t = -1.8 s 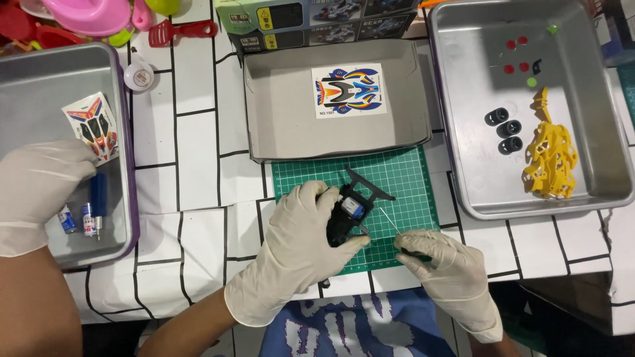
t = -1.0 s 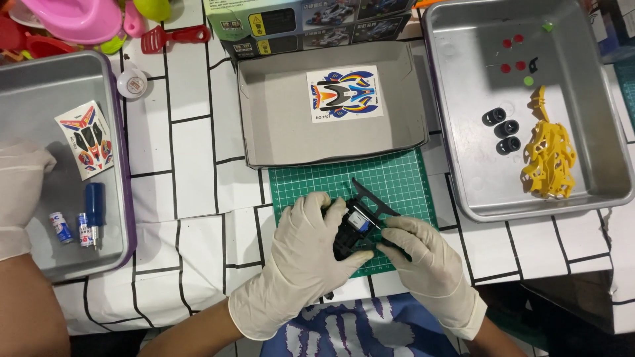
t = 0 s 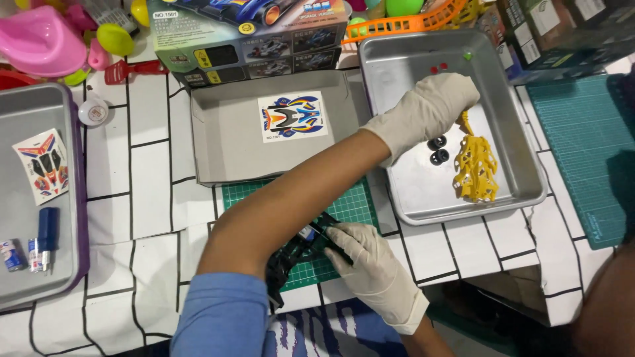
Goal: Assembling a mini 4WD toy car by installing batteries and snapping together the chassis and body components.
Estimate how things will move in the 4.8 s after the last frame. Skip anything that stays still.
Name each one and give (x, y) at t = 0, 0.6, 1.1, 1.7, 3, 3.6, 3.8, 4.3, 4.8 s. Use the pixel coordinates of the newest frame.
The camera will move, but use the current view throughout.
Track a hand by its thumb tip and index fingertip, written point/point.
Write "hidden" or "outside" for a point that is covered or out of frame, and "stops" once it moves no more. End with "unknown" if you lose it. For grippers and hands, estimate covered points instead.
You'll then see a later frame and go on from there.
black toy car chassis: (296, 248) (288, 253) (282, 257) (287, 247) (293, 250) (297, 246) (297, 246) (303, 245) (306, 239)
black wheel with metal axle: (329, 242) (327, 242) (325, 243) (326, 237) (331, 236) (333, 235) (331, 236) (320, 236) (305, 246)
left hand: (451, 107)/(454, 114) (445, 100)/(457, 97) (437, 132)/(466, 128) (292, 210)/(292, 202) (299, 218)/(305, 210) (305, 249)/(304, 213) (306, 244)/(304, 213) (305, 243)/(310, 215) (310, 243)/(304, 208)
right hand: (328, 248)/(329, 229) (330, 247)/(327, 231) (328, 248)/(330, 231) (332, 249)/(334, 234) (332, 245)/(336, 231) (333, 245)/(343, 239) (335, 248)/(339, 237) (328, 244)/(331, 233) (370, 240)/(383, 231)

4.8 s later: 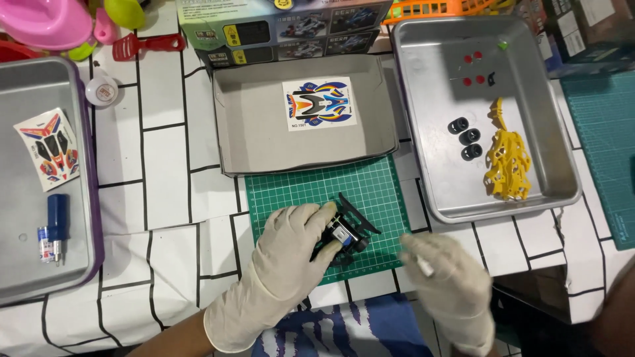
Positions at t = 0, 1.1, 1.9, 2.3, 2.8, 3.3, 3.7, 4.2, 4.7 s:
black toy car chassis: (335, 241) (321, 241) (321, 243) (319, 230) (314, 228) (313, 229) stops
black toy wheel: (471, 152) (353, 188) (340, 212) (337, 201) stops
black toy wheel: (457, 126) (457, 126) (457, 126) (457, 126) (457, 126) (457, 126) (457, 126) (485, 91) (459, 73)
left hand: (339, 245)/(333, 209) (345, 270)/(330, 213) (356, 261)/(330, 219) (347, 270)/(324, 205) (312, 252)/(297, 209) (316, 264)/(295, 202) (285, 267)/(267, 202) (298, 261)/(274, 199) (297, 265)/(270, 201)
right hand: (401, 243)/(419, 236) (357, 198)/(353, 187) (345, 218)/(338, 211) (336, 243)/(336, 189) (329, 260)/(327, 198) (342, 269)/(341, 187) (495, 152)/(512, 130) (476, 103)/(476, 86) (465, 83)/(453, 69)

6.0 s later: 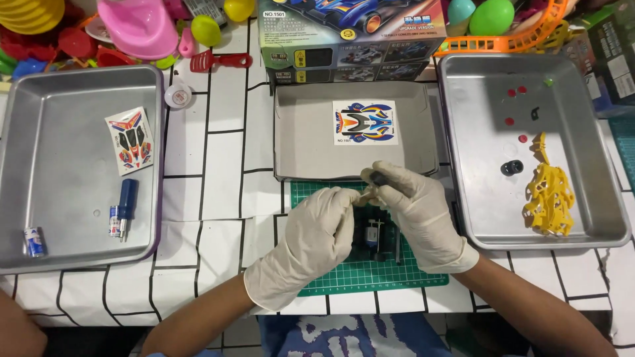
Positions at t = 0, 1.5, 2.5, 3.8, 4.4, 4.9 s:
black toy car chassis: (363, 236) (363, 236) (350, 234) (360, 249) (360, 245) (353, 247)
black toy wheel: (379, 178) (367, 188) (413, 155) (374, 197) (345, 211) (336, 210)
thin metal axle: (361, 195) (351, 202) (388, 172) (357, 224) (343, 221) (335, 222)
left hand: (354, 205)/(361, 205) (351, 202)/(358, 215) (341, 259)/(330, 197) (337, 250)/(332, 216) (339, 245)/(330, 208) (335, 243)/(327, 210)
right hand: (377, 184)/(373, 163) (360, 192)/(360, 182) (407, 165)/(418, 143) (371, 208)/(366, 188) (353, 218)/(342, 208) (343, 212)/(335, 208)

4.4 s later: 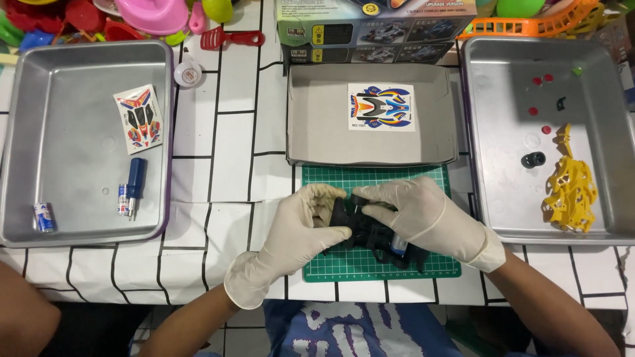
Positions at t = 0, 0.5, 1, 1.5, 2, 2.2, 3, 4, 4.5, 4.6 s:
black toy car chassis: (372, 234) (365, 236) (367, 229) (382, 243) (391, 242) (384, 232) (377, 220) (398, 250) (378, 246) (379, 245)
black toy wheel: (359, 198) (349, 198) (345, 194) hidden hidden hidden hidden hidden hidden hidden
black toy wheel: (534, 160) (534, 160) (534, 160) (534, 160) (534, 160) (534, 160) (543, 154) (425, 231) (414, 213) (400, 215)
left hand: (352, 234)/(343, 196) (347, 231)/(340, 197) (330, 192)/(336, 186) (355, 235)/(364, 225) (361, 235)/(366, 221) (352, 232)/(357, 218) (361, 230)/(365, 225) (388, 296)/(421, 214) (374, 284)/(380, 223) (381, 280)/(378, 225)
right hand: (368, 206)/(356, 196) (357, 200)/(348, 196) (342, 252)/(340, 193) (360, 230)/(337, 212) (354, 200)/(353, 214) (357, 192)/(351, 210) (534, 164)/(535, 151) (424, 243)/(421, 230) (413, 216)/(413, 209) (400, 220)/(398, 214)

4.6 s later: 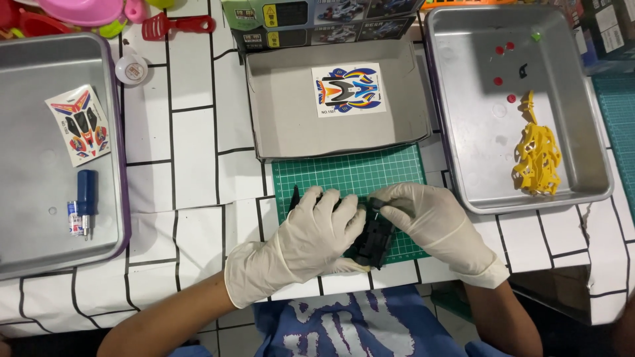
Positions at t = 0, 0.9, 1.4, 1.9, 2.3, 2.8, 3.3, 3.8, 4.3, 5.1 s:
black toy car chassis: (359, 236) (355, 236) (355, 237) (351, 232) (337, 224) (333, 222) (340, 225) (328, 205) (342, 219) (340, 243)
black toy wheel: (376, 204) (372, 207) (372, 207) (376, 205) hidden hidden hidden hidden (321, 178) (321, 178)
yellow car body shell: (537, 159) (537, 159) (537, 159) (537, 159) (537, 159) (537, 159) (537, 159) (547, 157) (542, 145) (365, 202)
left hand: (364, 271)/(355, 216) (359, 240)/(344, 217) (359, 249)/(345, 219) (364, 264)/(353, 199) (320, 263)/(311, 182) (323, 250)/(310, 190) (323, 254)/(311, 188) (313, 266)/(278, 182) (348, 274)/(306, 220) (355, 196)/(365, 190)
right hand: (377, 209)/(374, 202) (374, 212)/(368, 203) (370, 208)/(370, 199) (366, 220)/(370, 190) (358, 267)/(362, 192) (353, 261)/(357, 196) (362, 262)/(365, 192) (530, 161)/(565, 153) (532, 158)/(559, 140) (391, 223)/(406, 162)

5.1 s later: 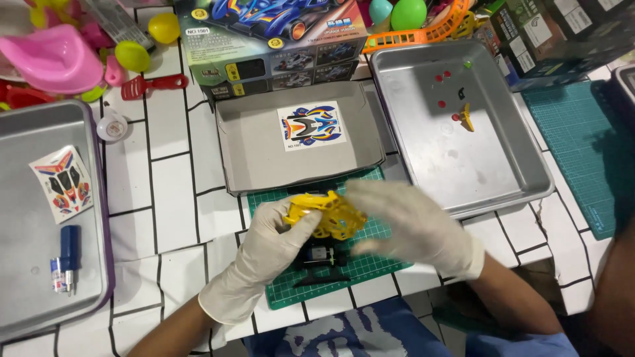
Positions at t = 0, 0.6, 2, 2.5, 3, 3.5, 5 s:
yellow car body shell: (326, 215) (318, 183) (321, 202) (327, 213) (329, 223) (326, 230) (332, 248)
small yellow spoiler: (466, 117) (466, 119) (370, 189) (381, 205) (391, 212) (342, 243) (347, 264)
left hand: (321, 213)/(330, 206) (305, 194)/(306, 174) (306, 203)/(319, 181) (334, 238)/(337, 212) (321, 246)/(291, 168) (329, 231)/(326, 220) (338, 262)/(332, 244)
right hand: (359, 234)/(361, 178) (471, 115)/(469, 118) (356, 198)/(361, 186) (368, 209)/(371, 202) (376, 215)/(378, 205) (354, 234)/(343, 229) (361, 245)/(359, 255)

